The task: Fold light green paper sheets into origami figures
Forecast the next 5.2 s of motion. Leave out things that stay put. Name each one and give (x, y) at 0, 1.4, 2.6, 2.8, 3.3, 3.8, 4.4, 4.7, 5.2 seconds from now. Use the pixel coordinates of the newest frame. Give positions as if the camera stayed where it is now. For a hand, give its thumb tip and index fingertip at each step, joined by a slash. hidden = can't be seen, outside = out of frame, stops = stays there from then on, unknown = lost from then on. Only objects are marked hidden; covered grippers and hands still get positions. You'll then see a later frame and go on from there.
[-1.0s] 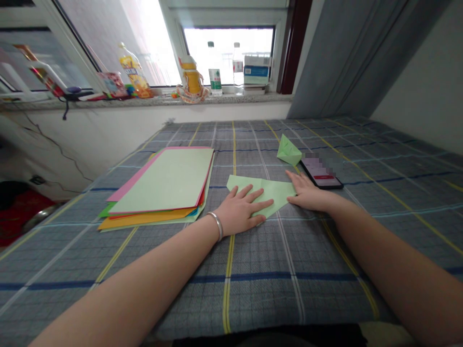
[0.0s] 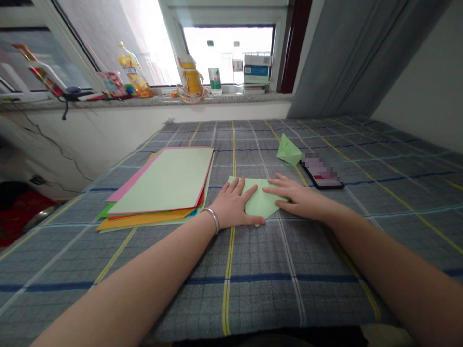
partly folded light green paper sheet: (261, 199) (258, 184) (260, 180) (259, 176) (257, 172) (255, 169) (259, 182) stops
left hand: (264, 223)/(257, 185) (262, 200)/(259, 203) (244, 184)/(246, 187) (240, 180)/(241, 183) (237, 176)/(236, 180) (233, 174)/(231, 177) (261, 198)/(258, 200) (262, 203)/(255, 204) (261, 206)/(254, 204)
right hand: (277, 202)/(263, 191) (269, 198)/(265, 200) (288, 184)/(284, 186) (291, 181)/(286, 181) (294, 179)/(290, 178) (296, 177)/(294, 177) (266, 195)/(266, 198) (267, 195)/(267, 199) (264, 200)/(265, 205)

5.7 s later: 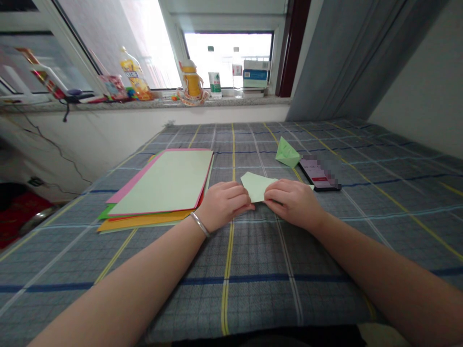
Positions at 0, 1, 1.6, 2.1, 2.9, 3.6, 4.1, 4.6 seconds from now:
partly folded light green paper sheet: (258, 187) (260, 177) (275, 200) (264, 216) (260, 210) (267, 208) (272, 207) (268, 207)
left hand: (255, 208)/(247, 206) (234, 185)/(233, 187) (235, 186)/(240, 188) (244, 200)/(253, 192) (246, 208)/(261, 208) (235, 205)/(242, 209) (262, 227)/(270, 201) (263, 233)/(265, 207)
right hand: (266, 199)/(266, 202) (292, 185)/(282, 176) (278, 189)/(266, 180) (271, 203)/(256, 188) (278, 216)/(267, 184) (287, 192)/(286, 193) (280, 192)/(279, 192) (277, 199)/(272, 191)

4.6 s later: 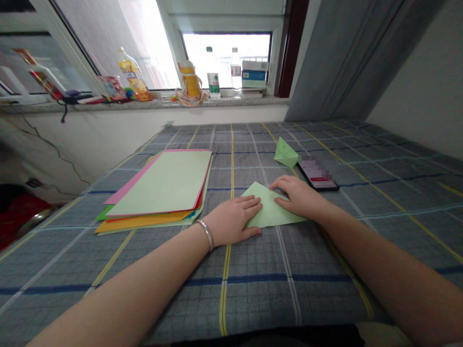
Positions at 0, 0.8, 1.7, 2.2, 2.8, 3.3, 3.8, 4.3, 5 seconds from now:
left hand: (261, 233)/(263, 207) (260, 223)/(260, 209) (251, 213)/(249, 212) (244, 205)/(241, 204) (249, 202)/(245, 201) (255, 201)/(253, 201) (259, 205)/(260, 189) (257, 203)/(259, 188) (261, 207)/(260, 193)
right hand: (276, 200)/(270, 192) (269, 220)/(264, 211) (271, 206)/(275, 211) (267, 196)/(271, 199) (264, 198)/(267, 196) (260, 197)/(264, 198) (264, 196)/(268, 196) (285, 201)/(285, 195) (291, 200)/(289, 193)

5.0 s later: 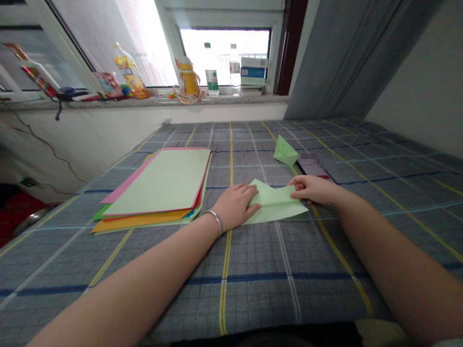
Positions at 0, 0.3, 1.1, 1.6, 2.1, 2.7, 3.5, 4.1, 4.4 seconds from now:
left hand: (261, 206)/(259, 192) (259, 205)/(253, 192) (247, 198)/(246, 195) (247, 197)/(246, 194) (258, 204)/(269, 193) (263, 214)/(270, 193) (264, 213)/(263, 189) (264, 219)/(275, 201) (264, 218)/(275, 201)
right hand: (290, 198)/(289, 191) (290, 198)/(292, 194) (293, 198)/(301, 202) (291, 196)/(298, 200) (290, 195)/(298, 198) (291, 194)/(297, 197) (271, 192)/(273, 190) (274, 190)/(277, 191) (280, 184)/(281, 184)

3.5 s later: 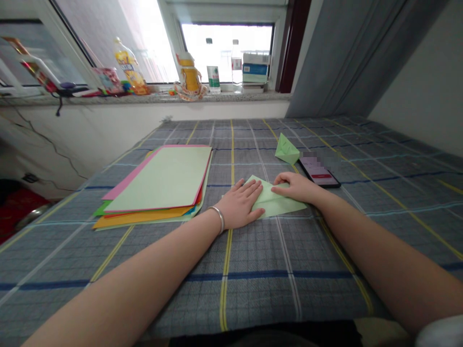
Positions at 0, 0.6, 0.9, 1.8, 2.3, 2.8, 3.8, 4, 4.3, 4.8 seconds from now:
partly folded light green paper sheet: (268, 200) (271, 201) (274, 199) (272, 198) (272, 198) (265, 199) (261, 200) stops
left hand: (265, 211)/(264, 187) (266, 217)/(277, 199) (266, 216)/(276, 199) (265, 217)/(276, 201) (262, 216)/(273, 203) (241, 213)/(251, 208) (213, 205)/(216, 215) (220, 192)/(224, 197) (234, 209)/(235, 193) (225, 206)/(229, 194)
right hand: (272, 190)/(275, 188) (276, 188)/(279, 189) (282, 183)/(282, 182) (276, 198)/(277, 168) (287, 197)/(281, 168) (296, 196)/(282, 167) (299, 192)/(282, 173) (293, 184)/(280, 173) (278, 192)/(274, 179) (278, 197)/(274, 178)

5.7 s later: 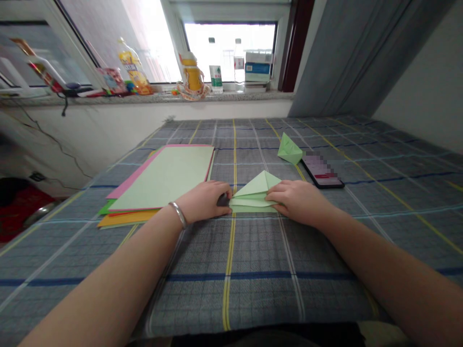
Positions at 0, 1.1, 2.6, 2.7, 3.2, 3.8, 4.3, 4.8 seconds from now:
partly folded light green paper sheet: (259, 193) (255, 192) (261, 200) (262, 200) (257, 200) (258, 201) (265, 201) (264, 194)
left hand: (230, 210)/(231, 200) (234, 195)/(239, 197) (247, 197)/(235, 193) (246, 197)/(235, 192) (234, 197)/(230, 195) (242, 186)/(245, 179) (253, 211)/(259, 192) (252, 214)/(258, 201)
right hand: (273, 204)/(270, 204) (265, 202)/(264, 204) (250, 193)/(253, 190) (250, 193)/(253, 190) (250, 193)/(253, 189) (249, 193)/(252, 188) (254, 186)/(254, 188) (264, 194)/(262, 169)

